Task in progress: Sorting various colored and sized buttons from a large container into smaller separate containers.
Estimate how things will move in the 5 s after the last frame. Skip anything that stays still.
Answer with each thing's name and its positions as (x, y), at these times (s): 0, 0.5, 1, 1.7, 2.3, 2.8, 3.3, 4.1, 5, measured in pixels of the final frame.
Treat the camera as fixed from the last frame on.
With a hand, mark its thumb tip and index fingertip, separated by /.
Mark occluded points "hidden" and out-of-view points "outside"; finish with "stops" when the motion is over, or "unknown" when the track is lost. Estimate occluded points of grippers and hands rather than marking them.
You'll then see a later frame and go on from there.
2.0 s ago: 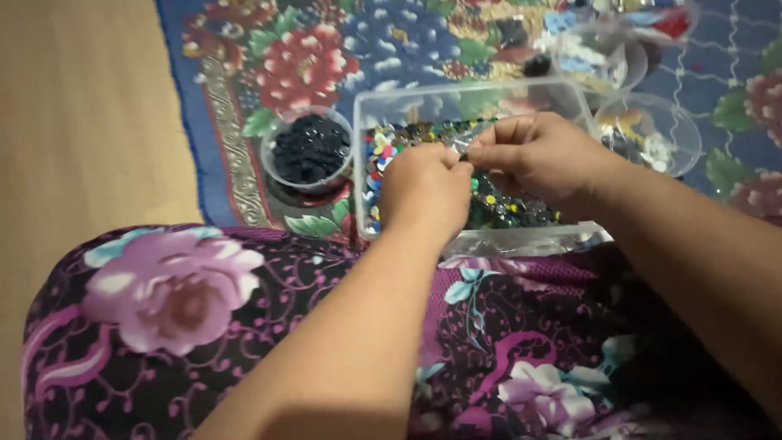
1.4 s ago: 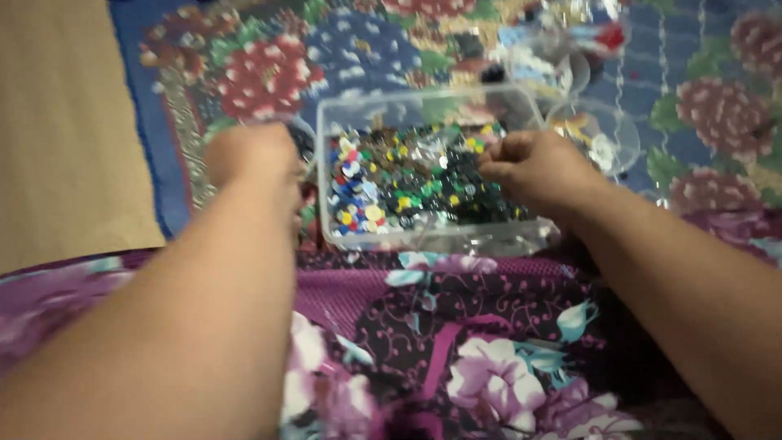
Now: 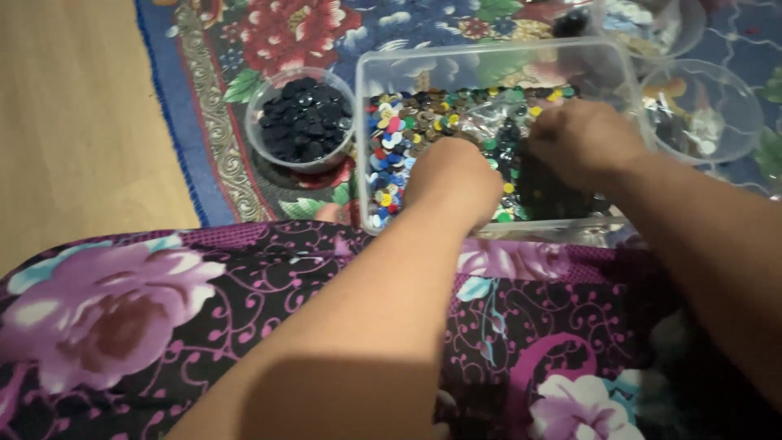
left hand: (477, 183)/(470, 188) (490, 151)/(496, 152) (457, 134)/(468, 142) (379, 91)/(382, 96) (496, 155)/(495, 170) (474, 135)/(482, 137) (342, 96)/(362, 98) (457, 150)/(465, 156) (410, 92)/(413, 88)
right hand: (541, 148)/(538, 142) (514, 127)/(522, 142) (507, 139)/(504, 158) (550, 156)/(540, 141) (511, 135)/(502, 143) (555, 149)/(546, 140) (545, 145)/(540, 127) (509, 131)/(510, 140) (538, 118)/(537, 121)

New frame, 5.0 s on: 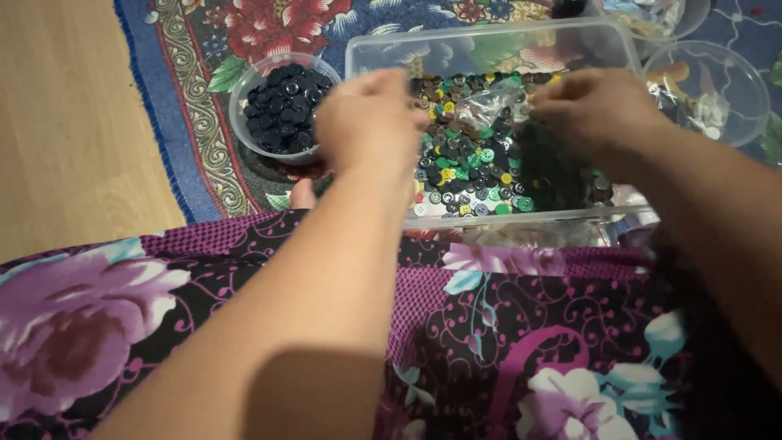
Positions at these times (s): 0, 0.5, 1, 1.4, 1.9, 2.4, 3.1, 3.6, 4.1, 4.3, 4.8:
small black button: hidden hidden hidden hidden (482, 129) (381, 68) hidden hidden hidden hidden hidden
left hand: (397, 79)/(401, 76) (339, 90)/(350, 74) (462, 137)/(461, 151) (328, 80)/(356, 90) (451, 134)/(453, 143) (391, 77)/(412, 97) (431, 108)/(442, 116) (441, 139)/(453, 148) (450, 146)/(462, 156) (450, 151)/(462, 160) (438, 165)/(439, 167)
right hand: (534, 106)/(532, 109) (519, 142)/(514, 126) (487, 131)/(482, 133) (520, 139)/(516, 128) (495, 127)/(494, 131) (530, 125)/(509, 118) (508, 149)/(502, 138) (528, 128)/(520, 123) (499, 162)/(500, 154) (500, 160)/(498, 156) (528, 135)/(522, 132)

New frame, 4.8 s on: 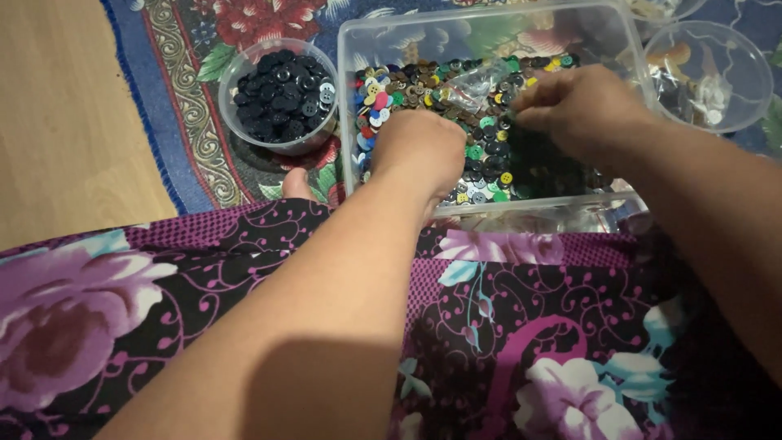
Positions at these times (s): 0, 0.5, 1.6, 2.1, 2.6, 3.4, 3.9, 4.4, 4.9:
left hand: (432, 155)/(433, 157) (445, 145)/(445, 155) (383, 78)/(402, 72) (295, 68)/(322, 68) (467, 132)/(461, 150) (390, 70)/(404, 80) (448, 118)/(443, 137) (314, 55)/(357, 73) (446, 134)/(442, 138)
right hand: (523, 123)/(517, 120) (489, 127)/(494, 133) (547, 106)/(537, 101) (514, 131)/(506, 113) (484, 116)/(485, 126) (500, 133)/(500, 127) (470, 117)/(466, 125) (492, 136)/(478, 124) (463, 129)/(475, 137)

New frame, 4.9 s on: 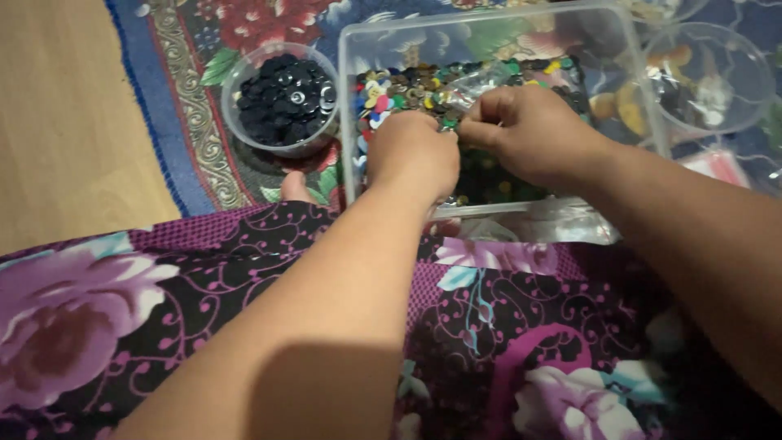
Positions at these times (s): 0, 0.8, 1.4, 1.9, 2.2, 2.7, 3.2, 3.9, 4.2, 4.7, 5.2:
small black button: hidden hidden (550, 112) (508, 128) (506, 132) (489, 126) (496, 125) hidden hidden hidden hidden
left hand: (446, 141)/(442, 145) (346, 77)/(369, 80) (514, 126)/(525, 140) (495, 148)/(495, 152) (490, 140)/(485, 145) (477, 130)/(495, 128) (492, 137)/(497, 128) (283, 99)/(289, 99) (286, 93)/(290, 94) (405, 97)/(417, 98) (476, 143)/(474, 159)
right hand: (462, 135)/(474, 143) (561, 132)/(533, 128) (574, 101)/(558, 77) (524, 127)/(522, 111) (522, 134)/(524, 119) (527, 125)/(521, 103) (516, 131)/(522, 111) (502, 129)/(517, 107) (513, 128)/(524, 113) (536, 153)/(529, 134) (501, 133)/(496, 134)

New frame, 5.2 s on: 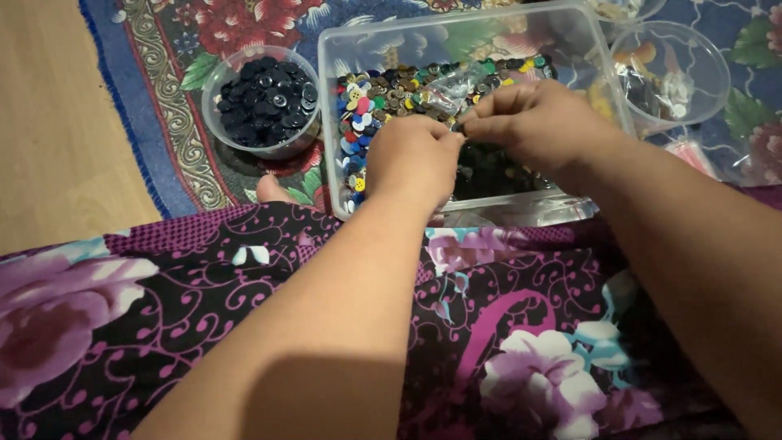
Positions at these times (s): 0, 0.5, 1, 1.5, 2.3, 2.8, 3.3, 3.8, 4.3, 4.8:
left hand: (451, 142)/(450, 158) (317, 74)/(348, 90) (430, 124)/(439, 136) (400, 78)/(409, 92) (433, 134)/(448, 140) (408, 105)/(423, 113) (349, 81)/(364, 70) (429, 159)/(430, 170) (453, 129)/(456, 126) (449, 107)/(455, 113)
right hand: (474, 132)/(470, 132) (523, 138)/(524, 127) (500, 122)/(504, 124) (515, 115)/(514, 113) (495, 160)/(496, 152) (518, 105)/(517, 108) (528, 133)/(523, 115) (470, 170)/(466, 154) (466, 122)/(471, 144) (478, 107)/(476, 122)

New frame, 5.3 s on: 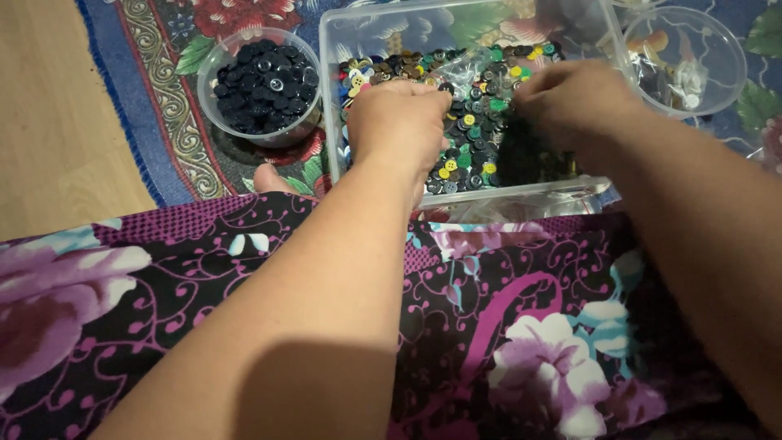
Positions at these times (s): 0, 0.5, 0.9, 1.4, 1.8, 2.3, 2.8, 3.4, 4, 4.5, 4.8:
left hand: (437, 100)/(444, 101) (287, 53)/(329, 60) (409, 98)/(427, 95) (444, 109)/(451, 124) (313, 42)/(340, 66) (453, 120)/(451, 136) (302, 40)/(330, 51) (438, 112)/(439, 127) (418, 114)/(426, 124) (431, 103)/(446, 108) (286, 37)/(310, 46)
right hand: (517, 102)/(515, 103) (514, 132)/(511, 117) (519, 91)/(514, 101) (485, 115)/(487, 104) (504, 136)/(496, 121) (474, 106)/(476, 109) (486, 126)/(475, 114) (477, 129)/(472, 121) (444, 124)/(447, 131) (474, 90)/(473, 95) (546, 99)/(543, 97)

